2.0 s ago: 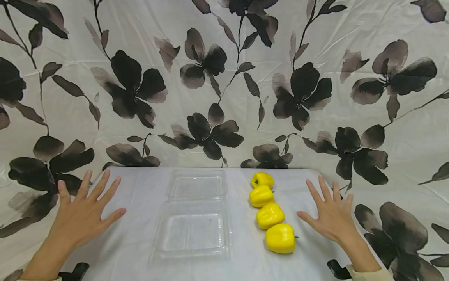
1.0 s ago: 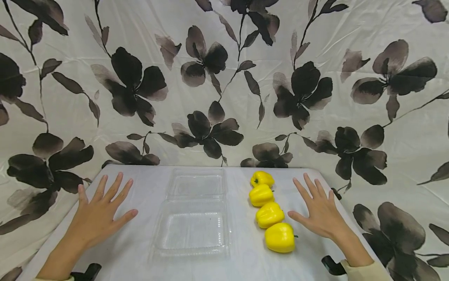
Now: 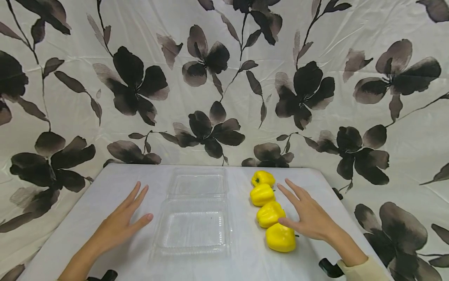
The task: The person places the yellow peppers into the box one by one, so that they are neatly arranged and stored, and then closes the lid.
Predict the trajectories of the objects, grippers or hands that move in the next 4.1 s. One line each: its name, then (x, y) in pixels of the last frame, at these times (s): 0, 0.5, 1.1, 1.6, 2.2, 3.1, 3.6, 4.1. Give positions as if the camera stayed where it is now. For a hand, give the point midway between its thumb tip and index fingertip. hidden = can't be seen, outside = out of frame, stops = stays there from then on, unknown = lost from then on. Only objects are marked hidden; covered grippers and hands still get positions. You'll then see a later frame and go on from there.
left hand: (145, 198) (152, 204) (159, 213) (160, 220) (158, 224) (158, 230) stops
right hand: (271, 201) (269, 205) (268, 216) (267, 225) (269, 234) (277, 243) stops

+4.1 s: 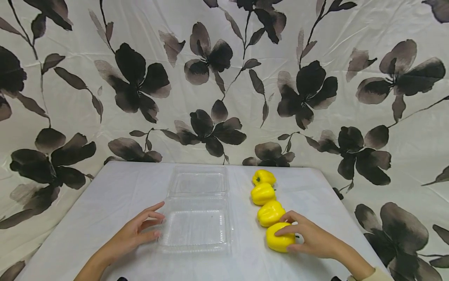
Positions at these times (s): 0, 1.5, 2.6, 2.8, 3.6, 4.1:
yellow bell pepper: (281, 237) (242, 206) (208, 200) (204, 202) (192, 208) (189, 211)
right hand: (272, 240) (235, 207) (201, 201) (197, 202) (185, 207) (182, 210)

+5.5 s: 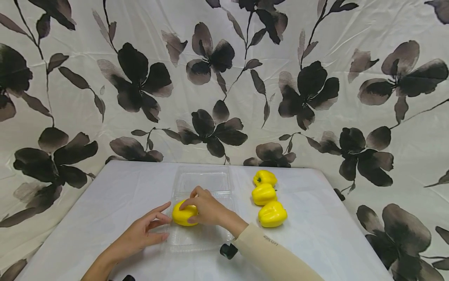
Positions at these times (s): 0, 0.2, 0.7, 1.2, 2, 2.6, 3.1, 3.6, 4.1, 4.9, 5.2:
right hand: (178, 214) (179, 214) (179, 214) (190, 205) (237, 203) (262, 209) (269, 215) (268, 218) stops

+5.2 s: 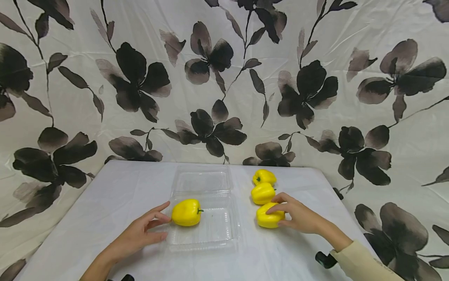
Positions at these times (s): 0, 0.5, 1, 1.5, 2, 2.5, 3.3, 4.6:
yellow bell pepper: (270, 215) (268, 212) (259, 205) (243, 201) (221, 209) (206, 215) (191, 229) (185, 233)
right hand: (265, 218) (262, 214) (255, 207) (238, 204) (217, 211) (203, 217) (188, 228) (180, 232)

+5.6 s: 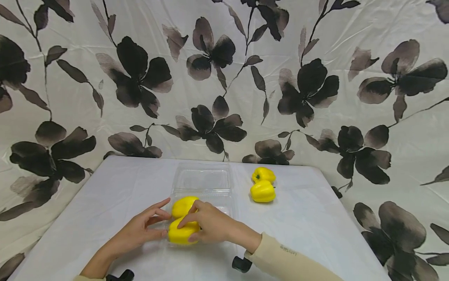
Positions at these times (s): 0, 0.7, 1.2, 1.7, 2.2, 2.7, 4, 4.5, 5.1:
right hand: (179, 233) (179, 233) (180, 234) (180, 233) (179, 233) (181, 232) (203, 211) (229, 198) (250, 188)

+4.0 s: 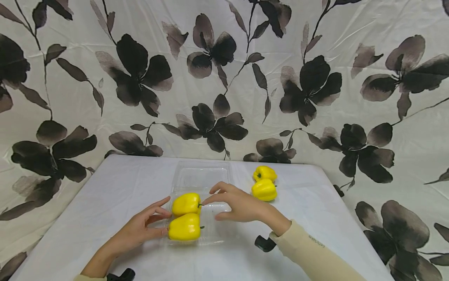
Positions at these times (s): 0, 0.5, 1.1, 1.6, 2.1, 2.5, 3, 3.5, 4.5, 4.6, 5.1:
right hand: (204, 210) (230, 198) (251, 187) (258, 187) (258, 189) (258, 190) (258, 190) (258, 191) (256, 192) (256, 192) (250, 191)

